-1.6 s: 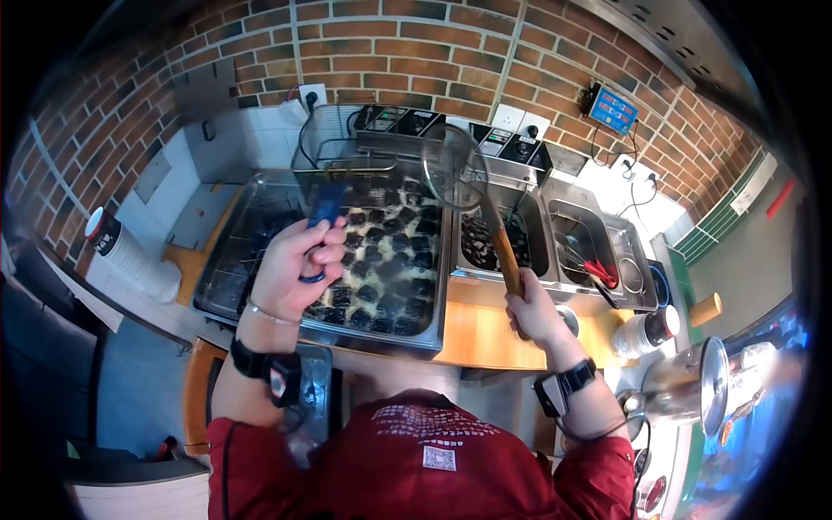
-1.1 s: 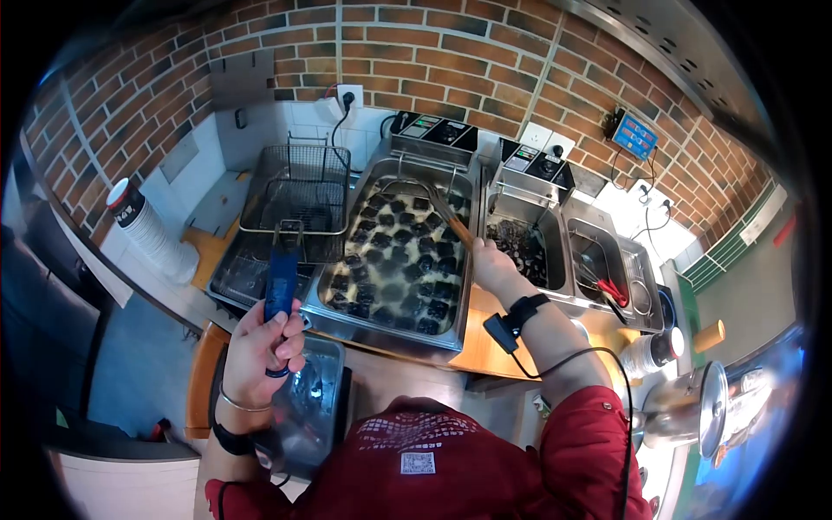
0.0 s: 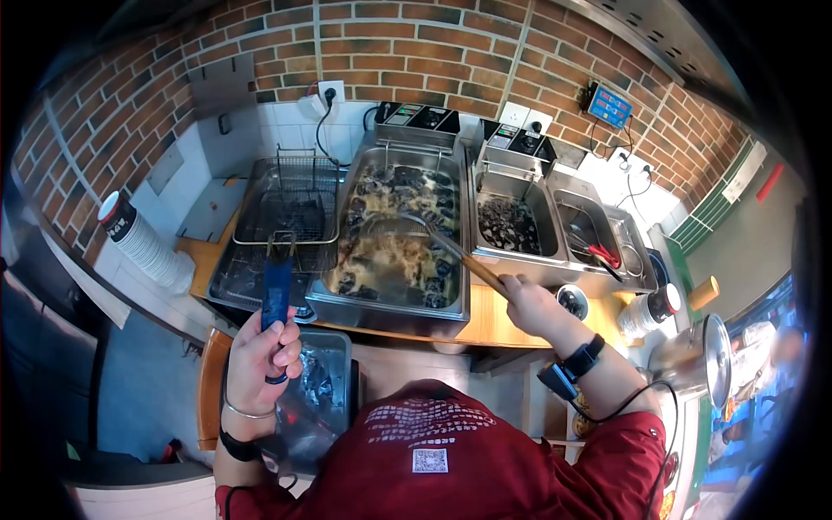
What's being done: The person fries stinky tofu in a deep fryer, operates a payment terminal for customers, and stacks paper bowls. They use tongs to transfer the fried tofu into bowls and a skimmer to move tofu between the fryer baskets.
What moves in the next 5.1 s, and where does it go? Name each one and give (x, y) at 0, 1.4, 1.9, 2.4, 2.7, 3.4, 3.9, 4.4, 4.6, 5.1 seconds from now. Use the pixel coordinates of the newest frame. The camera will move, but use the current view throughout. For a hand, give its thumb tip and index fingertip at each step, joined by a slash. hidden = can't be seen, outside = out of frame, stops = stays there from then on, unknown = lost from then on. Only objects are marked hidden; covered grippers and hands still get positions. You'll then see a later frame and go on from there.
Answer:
wire fry basket with blue handle: (290, 211) (300, 188) (294, 194) (314, 200) (330, 205) (406, 212) (391, 211) (377, 206) (369, 194) (351, 190)
mesh skimmer with wooden handle: (426, 230) (420, 257) (398, 281) (412, 253) (438, 218) (440, 179) (445, 162) (445, 177) (451, 201) (439, 253)
left hand: (278, 318)/(290, 308) (298, 299)/(303, 289) (298, 310)/(302, 298) (328, 312)/(325, 299) (360, 304)/(356, 298) (439, 272)/(436, 268) (408, 314)/(409, 302) (377, 319)/(383, 303) (365, 305)/(371, 287) (348, 296)/(356, 279)
right hand: (515, 296)/(505, 277) (488, 302)/(487, 302) (457, 313)/(451, 317) (471, 294)/(459, 299) (495, 260)/(487, 262) (518, 261)/(518, 247) (504, 212)/(503, 200) (502, 208)/(499, 206) (516, 221)/(510, 219) (529, 262)/(524, 262)

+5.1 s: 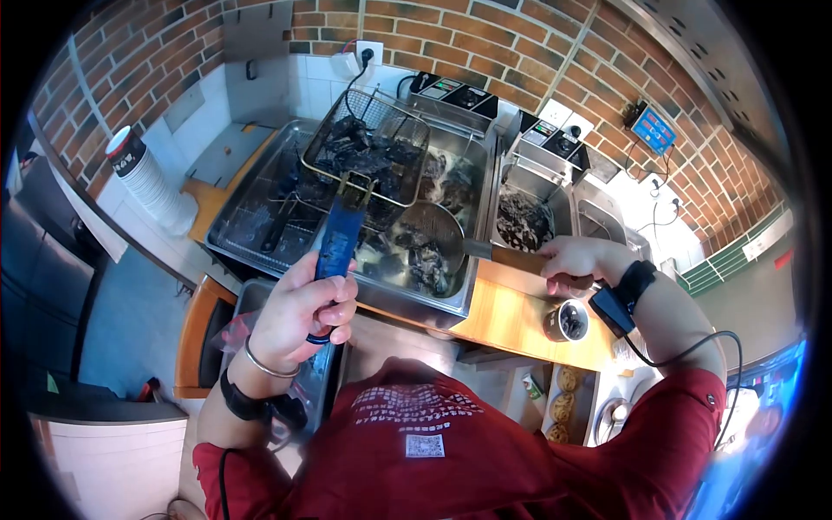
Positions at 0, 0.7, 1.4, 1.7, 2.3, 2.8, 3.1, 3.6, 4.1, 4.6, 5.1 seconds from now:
wire fry basket with blue handle: (367, 159) (380, 146) (399, 184) (406, 199) (438, 177) (423, 190) (408, 184) (404, 181) (415, 184) (420, 184) (414, 149)
mesh skimmer with wooden handle: (451, 242) (406, 272) (469, 183) (490, 154) (472, 160) (507, 138) (480, 149) (471, 156) (474, 144) (463, 159) (474, 188)
left hand: (342, 276)/(354, 259) (352, 277)/(364, 258) (408, 315)/(408, 297) (438, 299)/(432, 289) (461, 276)/(456, 267) (401, 301)/(410, 290) (383, 312)/(394, 295) (375, 317)/(385, 295) (368, 331)/(381, 310) (369, 337)/(380, 316) (358, 301)/(370, 276)
right hand: (543, 272)/(538, 270) (481, 304)/(474, 313) (503, 226)/(499, 232) (540, 217)/(535, 218) (531, 271)/(531, 257) (552, 244)/(556, 227) (530, 211)/(530, 198) (526, 196)/(521, 188) (520, 200)/(518, 188) (519, 194)/(513, 190) (556, 195)/(546, 192)

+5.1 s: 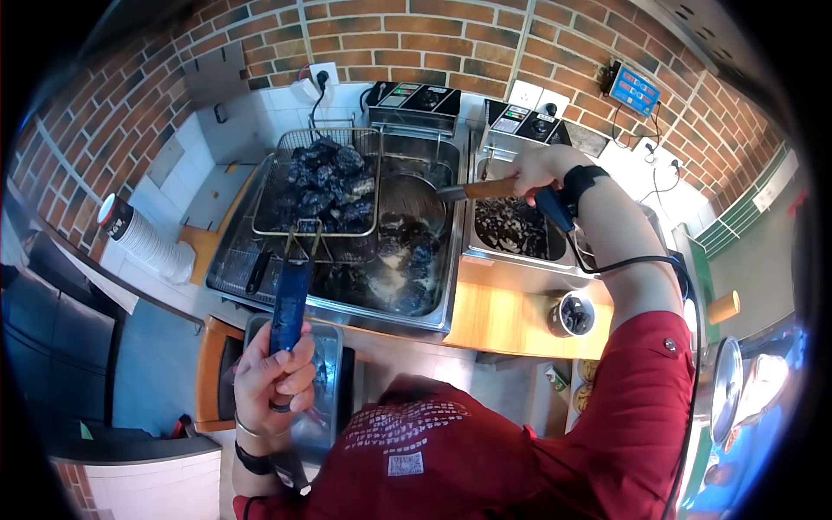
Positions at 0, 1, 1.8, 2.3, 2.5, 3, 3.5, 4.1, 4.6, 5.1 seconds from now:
wire fry basket with blue handle: (320, 190) (326, 159) (337, 157) (338, 164) (338, 175) (345, 209) (384, 183) (386, 196) (382, 162) (390, 143)
mesh skimmer with wooden handle: (432, 198) (383, 266) (393, 260) (392, 262) (413, 235) (435, 154) (421, 160) (415, 155) (419, 125) (425, 111)
left hand: (285, 350)/(301, 322) (289, 310)/(309, 281) (307, 301)/(331, 272) (310, 315)/(332, 287) (315, 332)/(333, 304) (357, 328)/(357, 313) (394, 283)/(390, 272) (366, 299)/(372, 288) (361, 246)/(367, 239) (370, 195)/(376, 193)
right hand: (522, 188)/(513, 187) (464, 276)/(460, 284) (468, 291)/(463, 290) (465, 299)/(458, 303) (473, 273)/(468, 274) (499, 213)/(493, 212) (501, 267)/(495, 242) (507, 283)/(507, 243) (493, 256)/(495, 220) (489, 230)/(498, 200)

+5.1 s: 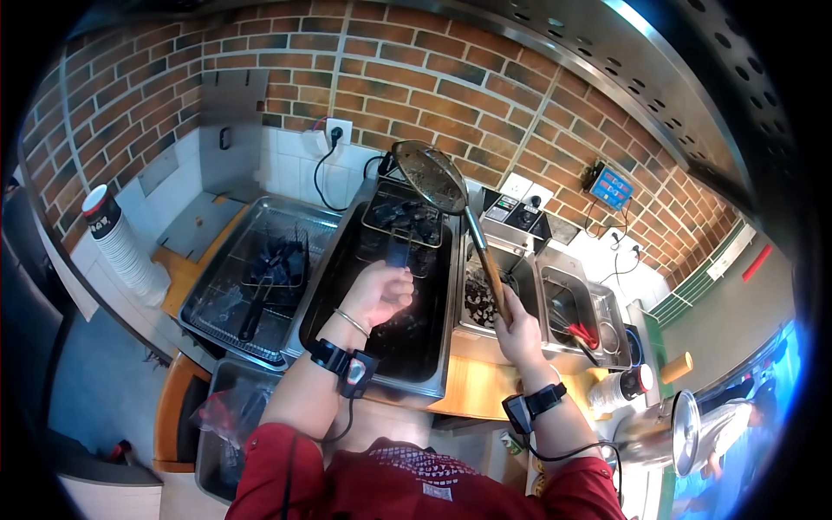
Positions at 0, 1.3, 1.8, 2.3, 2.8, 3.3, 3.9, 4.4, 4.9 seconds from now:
mesh skimmer with wooden handle: (455, 199) (425, 211) (442, 199) (491, 173) (512, 186) (490, 206) (455, 218) (447, 213) (428, 214)
wire fry basket with black handle: (276, 264) (270, 273) (310, 188) (575, 287) (563, 290) (532, 292) (510, 299) (501, 295) (501, 295)
left hand: (402, 269)/(406, 268) (257, 299)/(252, 301) (255, 309)/(258, 299) (563, 403)/(540, 392) (554, 335)/(550, 333) (528, 344)/(524, 341) (518, 344)/(514, 344) (484, 395)/(480, 397) (332, 435)/(342, 433)
right hand: (496, 310)/(505, 285) (462, 320)/(469, 287) (484, 282)/(486, 255) (550, 211)/(536, 189) (564, 228)/(547, 204) (547, 260)/(535, 239) (518, 286)/(513, 258) (507, 295)/(506, 266) (465, 311)/(473, 282)

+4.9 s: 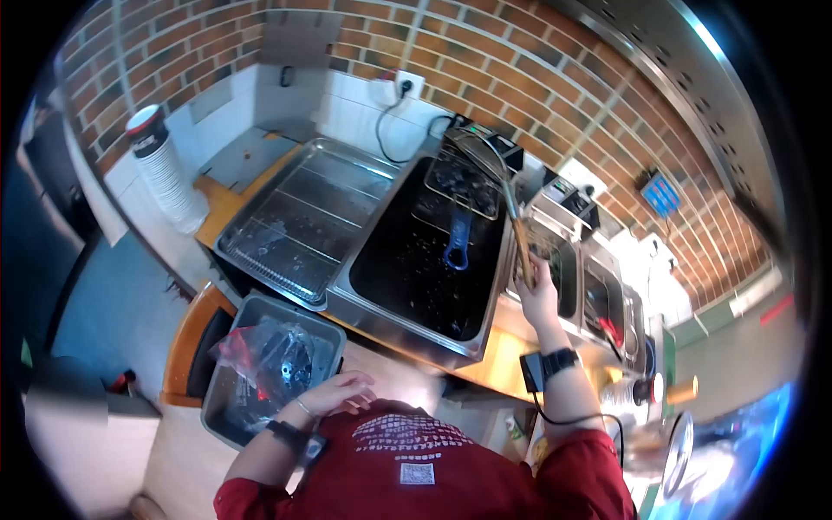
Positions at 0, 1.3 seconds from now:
mesh skimmer with wooden handle: (499, 177) (478, 167)
left hand: (364, 383)/(373, 384) (318, 390)/(324, 393)
right hand: (519, 278)/(532, 251) (498, 277)/(516, 247)

